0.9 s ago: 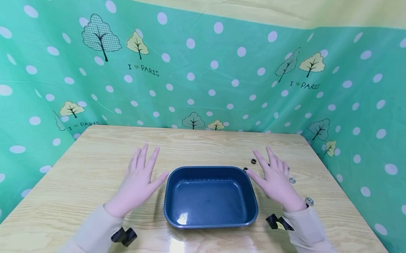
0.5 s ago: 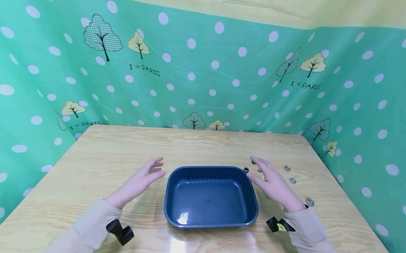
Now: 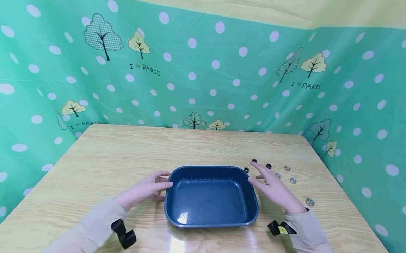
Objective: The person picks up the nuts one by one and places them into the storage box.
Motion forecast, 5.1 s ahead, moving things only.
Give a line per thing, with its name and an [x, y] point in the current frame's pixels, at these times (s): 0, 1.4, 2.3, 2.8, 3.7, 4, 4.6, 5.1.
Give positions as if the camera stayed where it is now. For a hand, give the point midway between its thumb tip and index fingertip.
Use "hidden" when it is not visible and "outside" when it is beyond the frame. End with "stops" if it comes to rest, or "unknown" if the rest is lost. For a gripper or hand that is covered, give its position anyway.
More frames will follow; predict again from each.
right hand: [249, 170] [277, 170] [304, 186] [306, 197] [309, 205] stops

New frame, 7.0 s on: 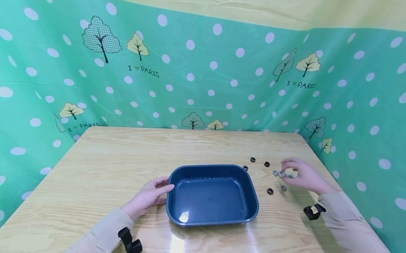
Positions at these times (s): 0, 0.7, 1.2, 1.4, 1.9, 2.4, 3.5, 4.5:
silver hex nut: [282, 174] [261, 166] [242, 161] [234, 160] [213, 163] [194, 173] [189, 192] [187, 192]
right hand: [282, 178] [261, 169] [242, 164] [234, 163] [211, 166] [192, 177] [187, 195] [185, 196]

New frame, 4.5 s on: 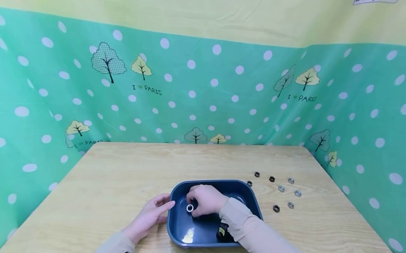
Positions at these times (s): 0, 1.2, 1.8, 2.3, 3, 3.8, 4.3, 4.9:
right hand: [188, 212] [189, 212] [188, 210] [188, 206] [195, 199] [223, 193] [241, 187] [261, 195]

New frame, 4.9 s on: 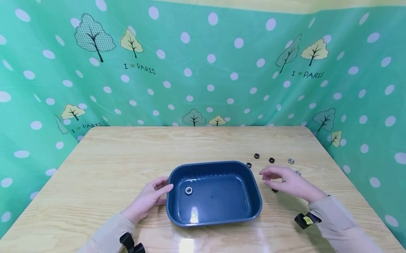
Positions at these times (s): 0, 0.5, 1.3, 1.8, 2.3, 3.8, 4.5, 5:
black hex nut: [275, 190] [275, 190] [275, 189] [275, 190] [275, 190] [274, 189] [273, 184] [270, 178]
right hand: [261, 180] [268, 186] [273, 194] [274, 193] [274, 193] [273, 194] [272, 188] [270, 182]

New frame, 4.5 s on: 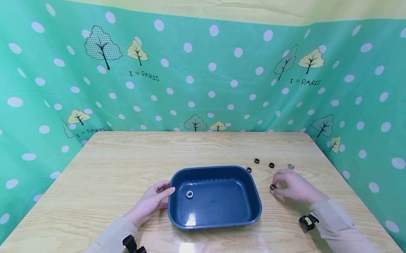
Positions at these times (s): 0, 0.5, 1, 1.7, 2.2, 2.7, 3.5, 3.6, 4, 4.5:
black hex nut: [273, 187] [269, 181] [265, 174] [239, 166] [214, 167] [198, 182] [187, 196] [186, 197] [185, 202] [185, 202]
right hand: [272, 191] [270, 185] [264, 177] [237, 170] [212, 171] [196, 185] [184, 199] [183, 200] [183, 205] [183, 205]

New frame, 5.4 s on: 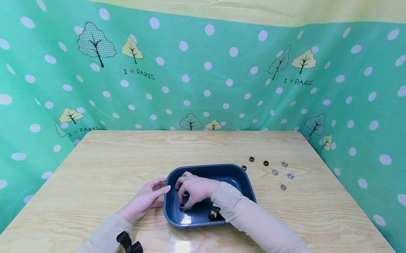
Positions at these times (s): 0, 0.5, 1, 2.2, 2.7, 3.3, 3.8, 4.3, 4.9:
right hand: [180, 209] [181, 209] [181, 209] [178, 195] [183, 191] [201, 183] [222, 181] [250, 170] [274, 175]

